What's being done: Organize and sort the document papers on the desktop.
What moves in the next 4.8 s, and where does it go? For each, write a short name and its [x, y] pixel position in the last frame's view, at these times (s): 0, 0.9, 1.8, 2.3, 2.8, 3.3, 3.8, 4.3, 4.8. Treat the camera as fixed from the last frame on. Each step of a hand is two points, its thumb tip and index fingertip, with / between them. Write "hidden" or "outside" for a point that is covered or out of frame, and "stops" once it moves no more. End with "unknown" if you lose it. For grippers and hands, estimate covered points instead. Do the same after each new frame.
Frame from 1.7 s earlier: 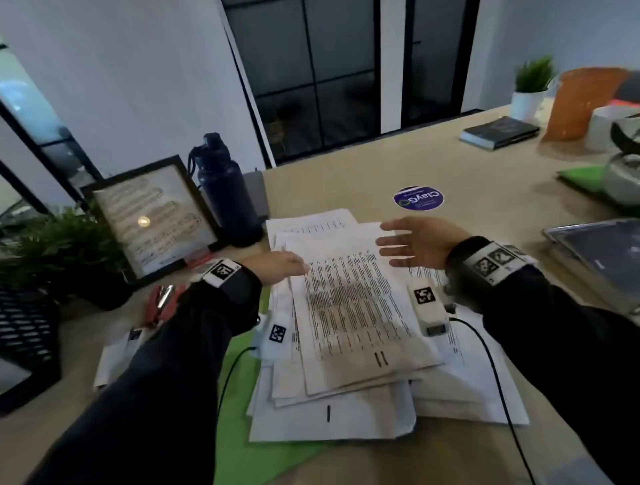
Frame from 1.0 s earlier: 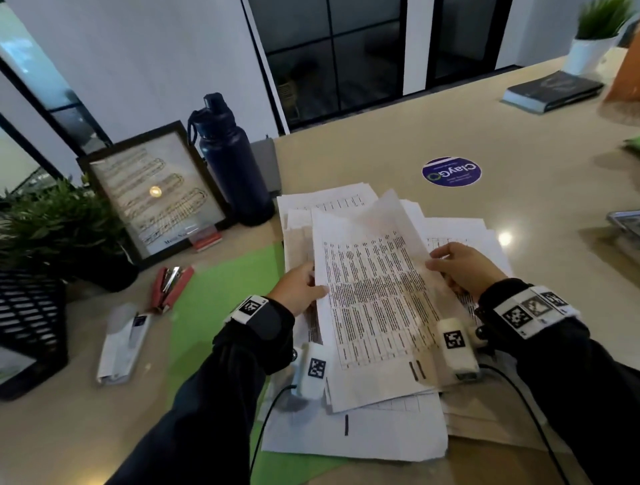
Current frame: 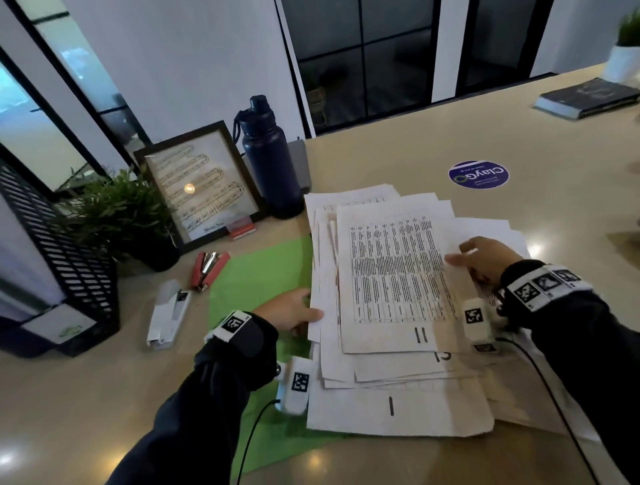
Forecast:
printed sheet numbered 11: [398, 272] [407, 258] [337, 256] [335, 254] [326, 257] [331, 244] stops
stack of numbered printed papers: [375, 355] [365, 341] [382, 331] [380, 331] [369, 330] [391, 314] [386, 312] [386, 309] [381, 305]
left hand: [324, 313]/[323, 297] [271, 344]/[265, 351] [391, 368]/[376, 291] [340, 307]/[369, 287] [342, 429]/[362, 316] [348, 378]/[356, 303] [368, 391]/[382, 308] [390, 351]/[383, 281] [366, 370]/[349, 359]
right hand: [446, 258]/[458, 256] [461, 251]/[462, 255] [386, 279]/[379, 271] [397, 306]/[394, 302] [364, 324]/[360, 316] [430, 279]/[422, 261] [399, 276]/[395, 263] [379, 305]/[385, 261] [399, 292]/[396, 287]

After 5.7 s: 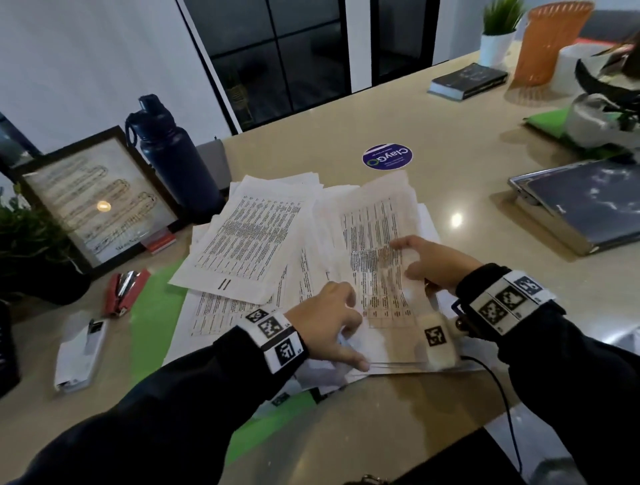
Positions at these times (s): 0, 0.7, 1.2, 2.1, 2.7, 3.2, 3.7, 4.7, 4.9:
printed sheet numbered 20: hidden hidden hidden hidden [344, 298] [368, 294] [468, 166] [202, 318] [198, 335]
stack of numbered printed papers: [360, 265] [340, 270] [357, 276] [342, 268] [326, 264] [325, 256] stops
left hand: [369, 365]/[345, 336] [372, 329]/[327, 246] [325, 283]/[303, 217] [361, 399]/[371, 300] [318, 264]/[311, 287] [306, 272]/[308, 263] [333, 291]/[336, 280] [155, 395]/[162, 354] [151, 398]/[150, 368]
right hand: [409, 276]/[392, 251] [367, 212]/[367, 215] [426, 253]/[431, 241] [376, 270]/[372, 275] [379, 237]/[378, 250] [397, 272]/[394, 273] [528, 110]/[531, 114] [295, 300]/[299, 294] [298, 300]/[304, 298]

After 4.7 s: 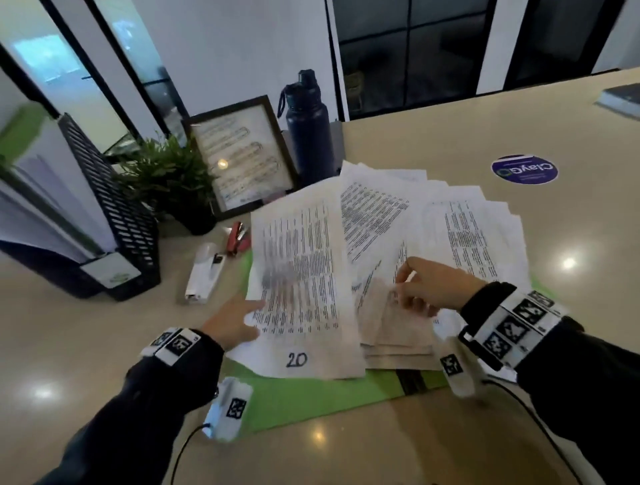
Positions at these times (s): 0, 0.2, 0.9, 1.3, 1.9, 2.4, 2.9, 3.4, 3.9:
printed sheet numbered 20: [300, 280] [293, 294] [301, 309] [297, 285] stops
stack of numbered printed papers: [445, 255] [445, 258] [448, 259] [459, 267] [462, 251] [457, 256] [449, 263] [458, 250] [456, 257]
left hand: [256, 331]/[265, 299] [251, 332]/[253, 307] [275, 293]/[288, 287] [423, 304]/[436, 271] [507, 309]/[491, 253] [442, 256]/[442, 247] [386, 243]/[380, 185] [460, 276]/[457, 268] [452, 266]/[442, 265]
right hand: [397, 290]/[401, 285] [398, 291]/[404, 292] [411, 296]/[413, 301] [514, 280]/[510, 284] [485, 260]/[457, 254] [456, 281]/[451, 273] [527, 300]/[526, 305] [474, 264]/[494, 210] [474, 263]/[476, 232]

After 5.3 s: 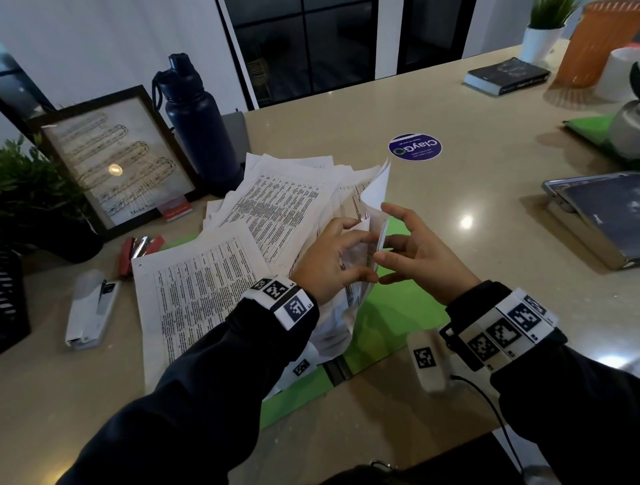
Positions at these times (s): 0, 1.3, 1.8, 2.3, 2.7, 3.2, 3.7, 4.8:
stack of numbered printed papers: [360, 235] [360, 234] [360, 231] [369, 236] [380, 253] [383, 253] [369, 252] [374, 247]
left hand: [378, 275]/[381, 235] [383, 269]/[386, 250] [378, 264]/[381, 252] [364, 258]/[358, 262] [344, 251]/[339, 254] [364, 251]/[367, 243] [313, 239]/[329, 224] [357, 245]/[366, 227]
right hand: [373, 254]/[379, 207] [393, 230]/[387, 204] [374, 249]/[386, 201] [408, 243]/[413, 212] [432, 243]/[432, 239] [431, 235]/[423, 270] [435, 249]/[446, 233] [427, 231]/[411, 228]

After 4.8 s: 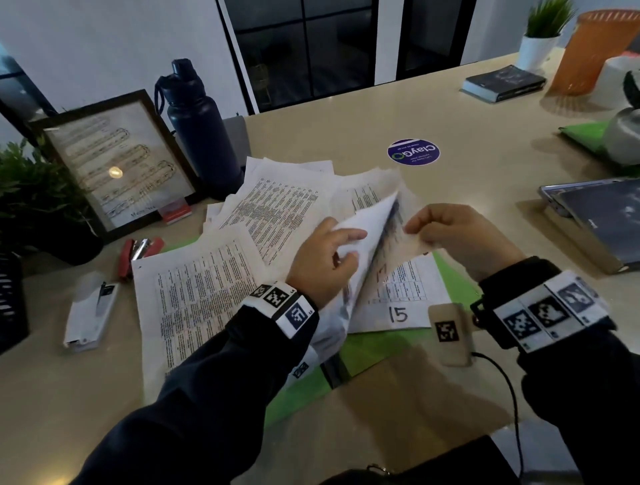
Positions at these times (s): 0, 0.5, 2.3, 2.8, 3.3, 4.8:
printed sheet numbered 19: hidden hidden hidden [254, 177] [216, 310] [208, 292]
stack of numbered printed papers: [372, 250] [373, 249] [370, 251] [342, 287] [342, 287] [375, 251]
left hand: [356, 248]/[364, 230] [382, 267]/[369, 272] [401, 276]/[389, 274] [216, 231]/[205, 200] [167, 240]/[150, 216] [343, 226]/[333, 177]
right hand: [425, 235]/[409, 232] [399, 236]/[397, 225] unknown

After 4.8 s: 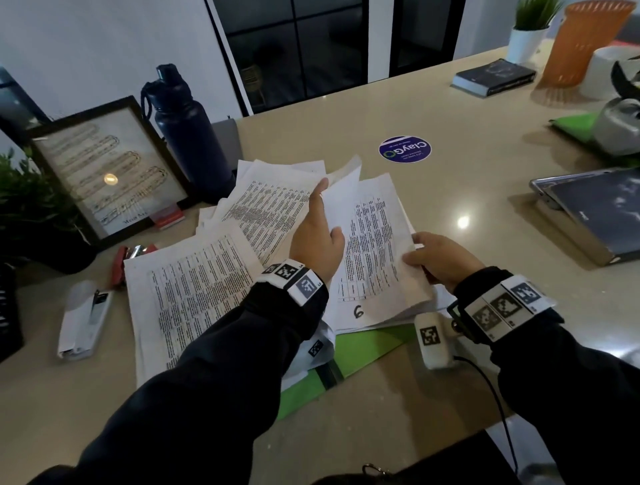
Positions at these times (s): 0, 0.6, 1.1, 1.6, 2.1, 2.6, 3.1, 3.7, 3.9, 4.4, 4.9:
stack of numbered printed papers: [365, 250] [358, 249] [362, 248] [364, 248] [362, 243] [362, 244] [363, 244] [363, 245] [370, 245] [365, 242] [377, 258]
left hand: [333, 227]/[321, 178] [351, 216]/[356, 196] [376, 230]/[360, 242] [389, 247]/[380, 208] [384, 248]/[376, 213] [397, 248]/[385, 218] [395, 241]/[388, 227] [372, 232]/[372, 236] [340, 221]/[337, 232] [405, 273]/[375, 211] [356, 243]/[372, 187]
right hand: [404, 257]/[398, 247] [381, 230]/[364, 228] [399, 218]/[384, 225] [386, 246]/[377, 217] [383, 247]/[379, 211] [389, 226]/[378, 216] [389, 226]/[377, 220] [396, 245]/[383, 220] [402, 257]/[405, 234] [400, 239]/[394, 211] [437, 251]/[435, 256]

